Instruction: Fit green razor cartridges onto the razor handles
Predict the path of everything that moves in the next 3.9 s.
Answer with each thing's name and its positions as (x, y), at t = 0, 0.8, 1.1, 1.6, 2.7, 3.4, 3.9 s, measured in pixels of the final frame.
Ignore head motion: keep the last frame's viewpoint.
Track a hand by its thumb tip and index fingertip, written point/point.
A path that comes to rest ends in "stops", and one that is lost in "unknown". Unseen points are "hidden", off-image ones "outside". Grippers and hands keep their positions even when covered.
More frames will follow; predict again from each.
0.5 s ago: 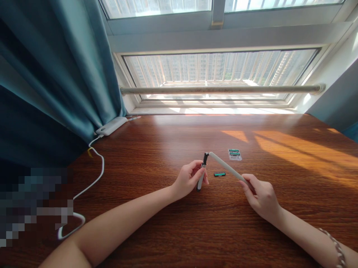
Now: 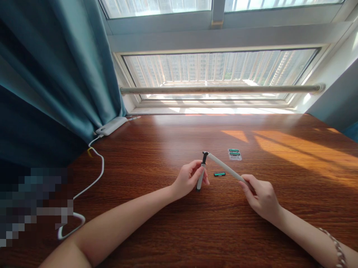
silver and black razor handle: (202, 170) (202, 172) (202, 172) (201, 168) (201, 166) (200, 165) (199, 164)
white toothbrush: (228, 168) (226, 171) (227, 171) (229, 169) (233, 162) (231, 165) (227, 170)

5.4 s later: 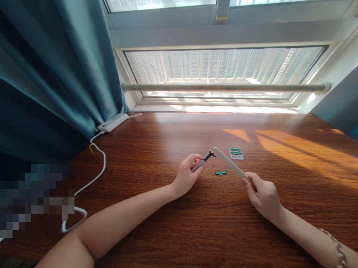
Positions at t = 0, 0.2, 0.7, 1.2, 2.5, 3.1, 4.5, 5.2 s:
silver and black razor handle: (202, 162) (202, 162) (202, 162) (202, 161) hidden hidden (197, 167) (197, 167)
white toothbrush: (233, 165) (231, 167) (234, 163) (234, 162) (240, 156) (241, 156) (225, 153) (230, 150)
green razor cartridge: (221, 173) (221, 173) (221, 173) (221, 173) (221, 173) (223, 174) (223, 163) (222, 163)
left hand: (205, 166)/(204, 162) (205, 166)/(204, 162) (204, 166)/(203, 162) (205, 165)/(203, 161) (217, 174)/(226, 168) (223, 183)/(233, 178) (216, 159)/(225, 169) (217, 158)/(228, 170)
right hand: (245, 182)/(243, 179) (244, 184)/(241, 181) (244, 182)/(241, 179) (245, 180)/(242, 180) (253, 174)/(249, 174) (255, 174)/(250, 173) (224, 173)/(228, 170) (229, 169)/(229, 165)

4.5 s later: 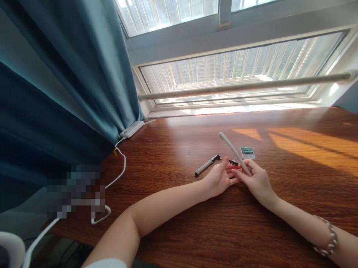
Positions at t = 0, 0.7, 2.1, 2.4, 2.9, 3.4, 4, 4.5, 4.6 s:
white toothbrush: (235, 152) (239, 149) (258, 160) (255, 162) (252, 166) (252, 165) (251, 167) (254, 163) (254, 165)
left hand: (226, 157)/(235, 167) (227, 156)/(238, 168) (232, 160)/(232, 153) (232, 159)/(231, 153) (234, 162)/(232, 155) (236, 165)/(232, 155) (237, 167)/(232, 157) (238, 170)/(232, 158) (238, 171)/(232, 158)
right hand: (235, 171)/(238, 168) (239, 166)/(239, 163) (268, 174)/(263, 170) (267, 177)/(261, 172) (267, 177)/(260, 172) (268, 176)/(261, 171) stops

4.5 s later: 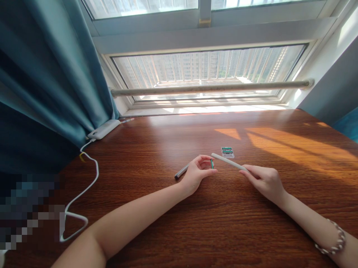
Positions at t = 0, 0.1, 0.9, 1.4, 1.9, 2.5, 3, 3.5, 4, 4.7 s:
white toothbrush: (233, 164) (232, 165) (230, 168) (236, 155) (242, 167) (230, 177) (239, 167) (239, 164) (232, 170) (233, 170)
green razor cartridge: (212, 164) (213, 165) (211, 163) (212, 160) (222, 172) (222, 177) (219, 169) (215, 165) stops
left hand: (216, 173)/(212, 161) (216, 173)/(212, 160) (214, 169)/(211, 158) (215, 168)/(212, 157) (225, 184)/(224, 168) (227, 188)/(225, 174) (223, 179)/(222, 165) (218, 173)/(216, 161) stops
right hand: (244, 174)/(241, 170) (244, 176)/(240, 171) (245, 176)/(240, 173) (246, 170)/(243, 174) (242, 178)/(236, 180) (236, 189)/(226, 180) (245, 180)/(237, 174) (248, 173)/(255, 186) (245, 175)/(246, 181) (246, 173)/(245, 175)

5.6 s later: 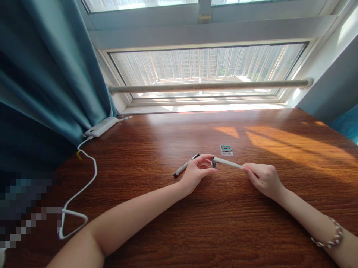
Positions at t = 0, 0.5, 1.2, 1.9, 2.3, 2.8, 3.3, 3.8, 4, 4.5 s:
white toothbrush: (233, 165) (234, 161) (234, 164) (231, 165) (232, 161) (237, 165) (236, 169) (240, 167) (237, 173) (239, 173)
green razor cartridge: (214, 164) (214, 163) (213, 161) (212, 160) (213, 160) (219, 168) stops
left hand: (217, 172)/(215, 158) (217, 172)/(216, 158) (216, 169)/(215, 156) (214, 168)/(214, 156) (215, 169)/(214, 156) (222, 178)/(222, 162) (223, 180)/(222, 163) (223, 181)/(221, 164) stops
right hand: (244, 170)/(240, 170) (245, 168)/(241, 168) (245, 171)/(241, 171) (244, 171)/(240, 171) (244, 169)/(242, 171) (243, 178)/(224, 171) (243, 180)/(222, 172) (250, 174)/(225, 171) (248, 183)/(223, 174) (250, 183)/(224, 173)

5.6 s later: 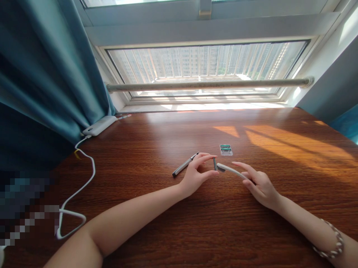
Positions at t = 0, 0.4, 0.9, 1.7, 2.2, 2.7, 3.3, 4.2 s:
white toothbrush: (235, 172) (232, 168) (233, 168) (233, 163) (229, 166) (231, 160) (233, 159) (229, 165)
green razor cartridge: (215, 164) (213, 162) (212, 160) (211, 158) (211, 160) (213, 160) (212, 159) (210, 157)
left hand: (218, 174)/(218, 158) (215, 170)/(216, 155) (212, 166)/(216, 155) (209, 163)/(216, 154) (212, 164)/(216, 155) (213, 164)/(217, 157) (212, 163)/(216, 154) (208, 160)/(215, 154)
right hand: (241, 181)/(233, 164) (244, 175)/(236, 169) stops

